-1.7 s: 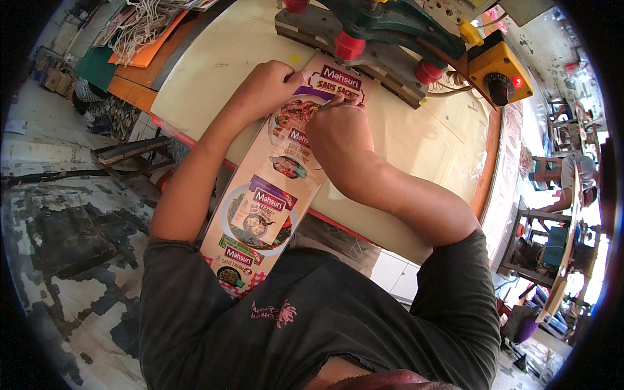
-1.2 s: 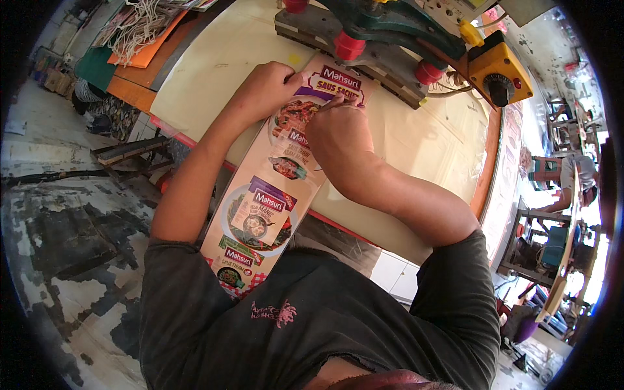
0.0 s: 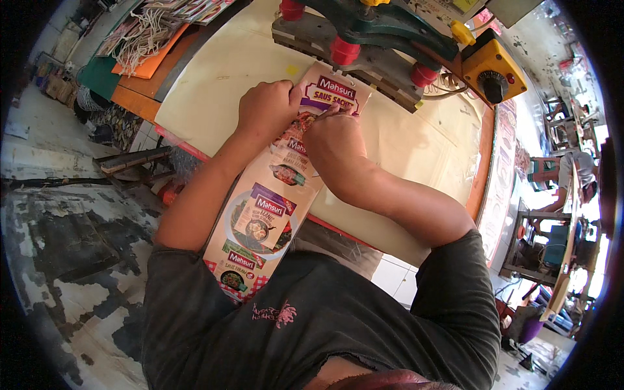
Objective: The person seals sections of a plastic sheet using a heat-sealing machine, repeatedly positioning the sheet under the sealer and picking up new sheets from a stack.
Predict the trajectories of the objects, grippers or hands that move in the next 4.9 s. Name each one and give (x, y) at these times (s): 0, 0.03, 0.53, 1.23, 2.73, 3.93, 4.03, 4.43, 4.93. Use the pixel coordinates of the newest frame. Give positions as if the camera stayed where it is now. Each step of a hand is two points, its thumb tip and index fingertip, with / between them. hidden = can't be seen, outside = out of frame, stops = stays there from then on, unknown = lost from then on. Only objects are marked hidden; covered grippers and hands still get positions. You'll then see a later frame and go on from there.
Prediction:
printed Mahsuri plastic hanger sheet: (270, 202) (270, 201) (268, 206) (273, 201) (277, 191) (278, 185) (277, 186) (279, 185) (283, 193)
thin clear plastic strip: hidden hidden hidden hidden (360, 68) (548, 114) (530, 120) hidden hidden
left hand: (301, 87)/(286, 101) (301, 87)/(286, 101) (310, 98)/(292, 108) (322, 137)/(301, 140) (307, 112)/(288, 120) (297, 110)/(283, 118) (297, 110)/(284, 117) (301, 112)/(287, 118) (308, 140)/(296, 137)
right hand: (330, 138)/(332, 112) (329, 138)/(332, 112) (336, 154)/(336, 151) (400, 102)/(398, 100) (387, 53)/(399, 54) unknown

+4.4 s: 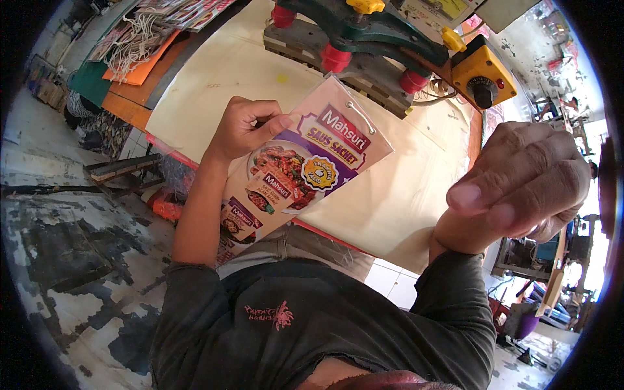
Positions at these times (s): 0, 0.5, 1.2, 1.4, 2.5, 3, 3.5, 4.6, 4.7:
printed Mahsuri plastic hanger sheet: (270, 193) (275, 201) (117, 193) (136, 168) (271, 162) (308, 190) (264, 197) (267, 185) (266, 186)
left hand: (291, 120)/(277, 126) (298, 148)/(286, 145) unknown
right hand: (521, 235)/(498, 210) (508, 158)/(484, 126) (393, 197)/(380, 137) (374, 215)/(358, 126) (392, 111)/(374, 105) (355, 130)/(352, 127) (388, 111)/(389, 104) (329, 167)/(323, 154) (331, 166)/(325, 155)

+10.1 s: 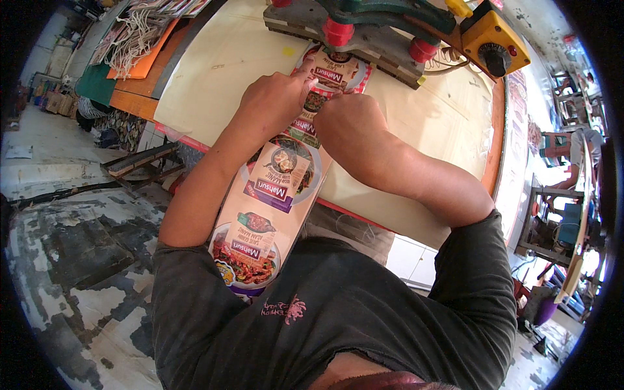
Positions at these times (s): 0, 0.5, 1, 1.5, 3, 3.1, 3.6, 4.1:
printed Mahsuri plastic hanger sheet: (283, 163) (281, 164) (282, 164) (281, 165) (299, 186) stops
left hand: (312, 84)/(313, 60) (311, 85)/(310, 64) (311, 84)/(310, 61) (309, 83)/(307, 59) (312, 152)/(328, 106) (313, 153)/(329, 105) (312, 148)/(333, 105) (301, 150)/(317, 101)
right hand: (342, 135)/(338, 131) (341, 135)/(337, 130) (340, 135)/(338, 130) (340, 134)/(337, 129) (380, 65)/(385, 56) (380, 65)/(384, 57) (377, 61)/(380, 49) (390, 30)/(407, 24)

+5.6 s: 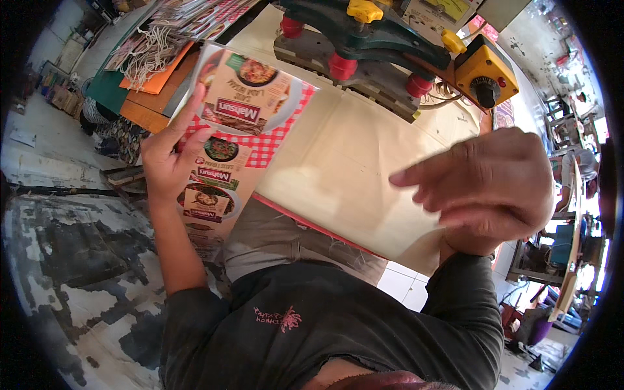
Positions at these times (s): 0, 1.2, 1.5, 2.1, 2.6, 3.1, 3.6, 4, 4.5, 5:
printed Mahsuri plastic hanger sheet: (216, 174) (287, 175) (244, 171) (275, 164) (274, 158) stops
left hand: (208, 131)/(200, 92) (319, 171)/(351, 142) (319, 149)/(326, 96) (349, 168)/(349, 160) (298, 97)/(299, 90) (187, 6)/(180, 3) (200, 4)/outside (202, 3)/outside (202, 3)/(187, 1) outside
right hand: (450, 220)/(435, 195) (384, 178)/(391, 150) (381, 177)/(389, 159) (383, 201)/(385, 166) (379, 244)/(371, 206) (388, 239)/(396, 207) (392, 223)/(394, 196) (398, 219)/(395, 191) (406, 215)/(406, 195) (414, 210)/(415, 194)

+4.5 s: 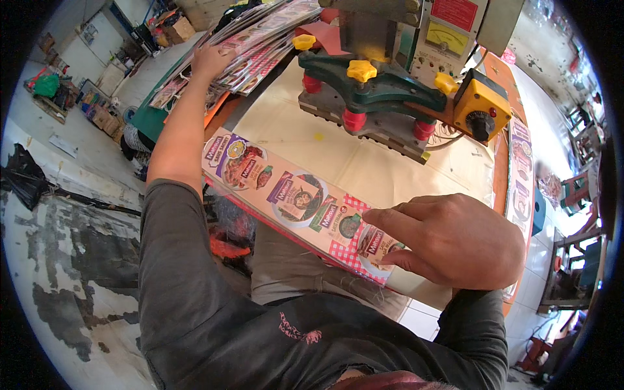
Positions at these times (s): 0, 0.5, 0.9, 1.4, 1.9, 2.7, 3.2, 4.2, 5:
printed Mahsuri plastic hanger sheet: hidden hidden hidden (263, 22) (252, 28) (239, 50) (249, 48) (170, 92) (177, 239)
left hand: (238, 53)/(225, 50) (234, 49)/(235, 43) (235, 51)/(245, 40) (231, 48)/(240, 36) (222, 47)/(222, 45) (201, 100)/(185, 97) (221, 88)/(225, 84) (149, 186)/(155, 172) (96, 178)/(96, 164)
right hand: (399, 245)/(401, 228) (406, 241)/(409, 227) (404, 250)/(398, 218) (406, 261)/(392, 215) (402, 260)/(390, 212) (396, 249)/(401, 220) (402, 256)/(399, 219) (399, 252)/(394, 212) (392, 276)/(389, 244)

